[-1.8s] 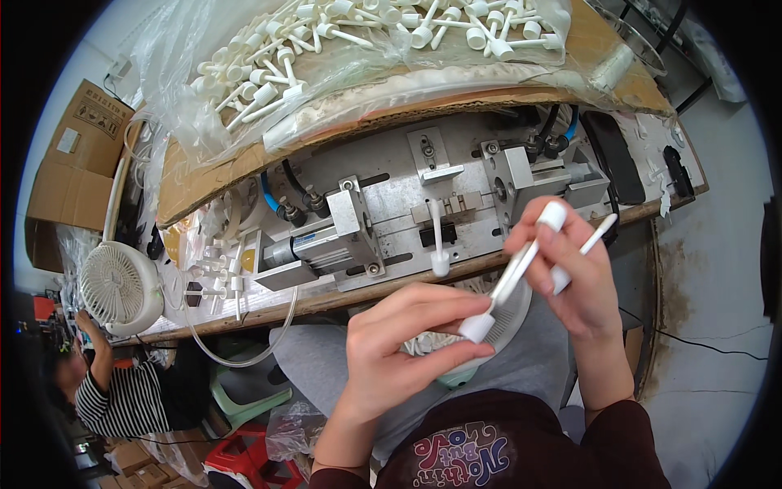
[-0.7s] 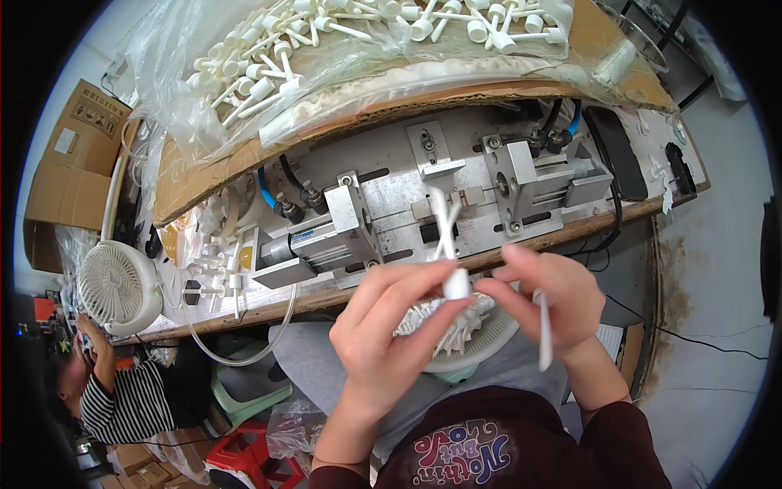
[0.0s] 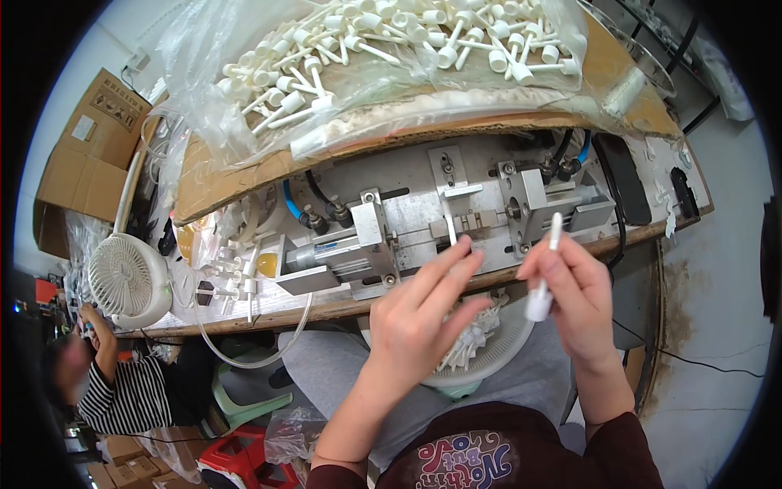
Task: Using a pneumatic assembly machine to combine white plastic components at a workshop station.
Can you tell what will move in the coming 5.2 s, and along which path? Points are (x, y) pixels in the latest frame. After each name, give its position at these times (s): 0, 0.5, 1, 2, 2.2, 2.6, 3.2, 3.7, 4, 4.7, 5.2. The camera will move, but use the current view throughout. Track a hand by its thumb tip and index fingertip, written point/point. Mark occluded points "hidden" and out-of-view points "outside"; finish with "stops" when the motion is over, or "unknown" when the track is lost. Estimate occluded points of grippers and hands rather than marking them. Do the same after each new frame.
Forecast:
white plastic capped stem: (546, 269) (432, 261) (451, 249) (463, 236) hidden hidden hidden hidden hidden hidden hidden
white plastic capped stem: hidden hidden hidden (502, 203) (503, 273) (454, 238) (459, 250) hidden hidden hidden hidden
white plastic capped stem: hidden hidden hidden (521, 141) (519, 210) (562, 244) (514, 288) (451, 225) (452, 230) hidden hidden
white plastic capped stem: hidden hidden hidden (542, 170) (541, 232) (597, 255) (521, 311) (558, 272) (547, 289) (455, 236) (452, 218)
left hand: (478, 298)/(477, 263) (439, 305)/(433, 277) (458, 295)/(455, 271) (479, 287)/(474, 254) (489, 316)/(498, 288) (456, 293)/(463, 265) (501, 334)/(503, 292) (460, 283)/(464, 259) (475, 299)/(476, 265) (462, 287)/(463, 265) (463, 281)/(460, 261)
right hand: (537, 258)/(521, 260) (272, 128)/(282, 84) (373, 90)/(364, 77) (509, 133)/(490, 149) (516, 214)/(490, 219) (537, 244)/(532, 221) (511, 284)/(504, 250) (558, 269)/(528, 277) (544, 281)/(527, 284) (510, 43)/(486, 17) (471, 64)/(454, 37)

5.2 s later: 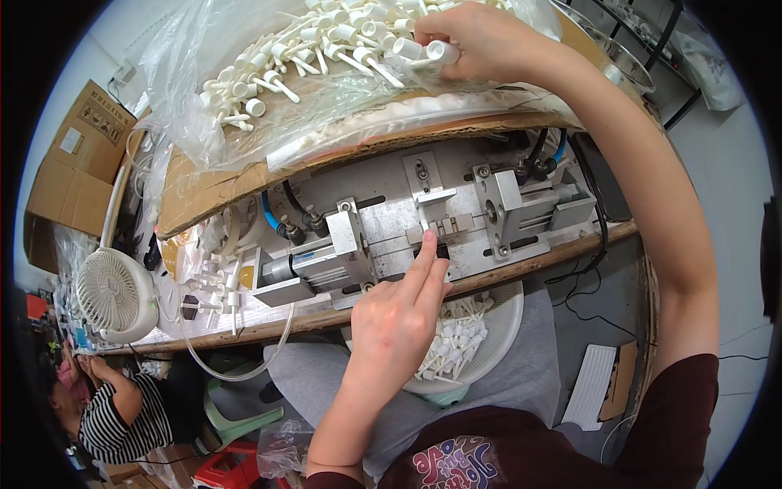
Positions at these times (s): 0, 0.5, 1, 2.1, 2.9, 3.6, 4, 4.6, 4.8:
white plastic capped stem: (425, 225) (426, 226) (441, 274) hidden hidden hidden hidden hidden hidden
white plastic capped stem: hidden hidden hidden (523, 231) (439, 266) (423, 229) (426, 227) (436, 328) (411, 333)
white plastic capped stem: hidden hidden hidden (570, 249) (521, 327) (508, 268) (482, 265) (426, 226) (423, 227)
left hand: (440, 287)/(435, 267) (438, 292)/(436, 273) (457, 338)/(456, 310) (436, 299)/(437, 274) (453, 316)/(451, 284) (432, 289)/(437, 264) (434, 287)/(438, 262) (420, 365)/(427, 348) (411, 364)/(419, 339)
right hand: (440, 71)/(423, 46) (424, 70)/(439, 35) (431, 59)/(416, 32) (507, 243)/(507, 218) (489, 289)/(483, 259) (481, 322)/(499, 277) (473, 314)/(482, 282) (445, 292)/(439, 271) (443, 285)/(436, 263)

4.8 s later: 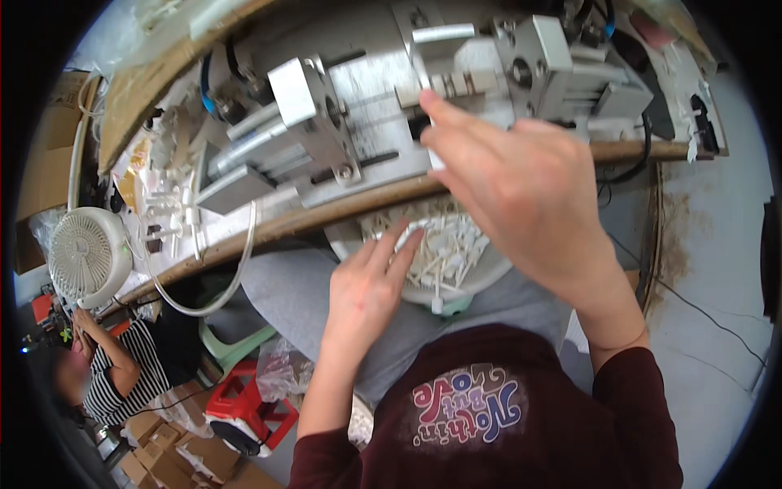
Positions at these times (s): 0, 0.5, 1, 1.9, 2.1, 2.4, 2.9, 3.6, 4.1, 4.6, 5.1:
white plastic capped stem: (425, 88) (439, 187) hidden hidden hidden hidden hidden hidden hidden hidden hidden
left hand: (409, 271)/(419, 240) (433, 295)/(437, 270) (499, 457)/(522, 419) outside outside outside unknown
right hand: (454, 170)/(445, 139) (457, 240)/(453, 214) (433, 262)/(405, 250) (424, 297)/(415, 278) (434, 306)/(425, 297) (450, 300)/(441, 295) (457, 257)/(442, 241) (451, 310)/(430, 294) (538, 182)/(542, 154) outside unknown

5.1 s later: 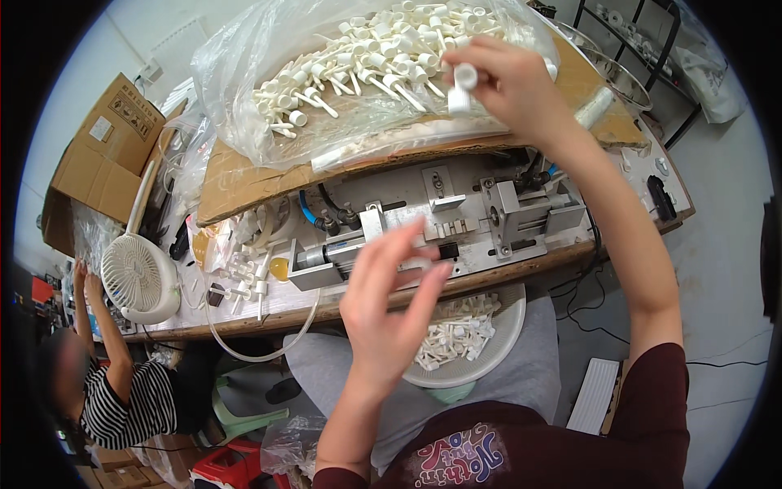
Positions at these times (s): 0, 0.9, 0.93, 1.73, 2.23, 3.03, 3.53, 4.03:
white plastic capped stem: hidden (503, 231) (504, 234) (441, 236) (443, 236) hidden hidden hidden
white plastic capped stem: hidden (498, 226) (498, 230) (506, 257) (499, 264) (441, 228) (446, 260) hidden
white plastic capped stem: hidden (546, 208) (546, 210) (537, 226) (529, 236) (531, 230) (460, 246) (441, 226)
left hand: (449, 269)/(428, 215) (450, 281)/(453, 258) (450, 279)/(454, 257) (450, 284)/(452, 261) (471, 297)/(472, 256) (452, 278)/(453, 257) (452, 306)/(454, 286) (276, 188)/(234, 158)
right hand: (460, 86)/(449, 71) (515, 213)/(509, 199) (515, 217)/(509, 203) (511, 233)/(505, 224) (510, 244)/(499, 232) (547, 238)/(519, 209) (474, 285)/(471, 265) (460, 278)/(460, 268)

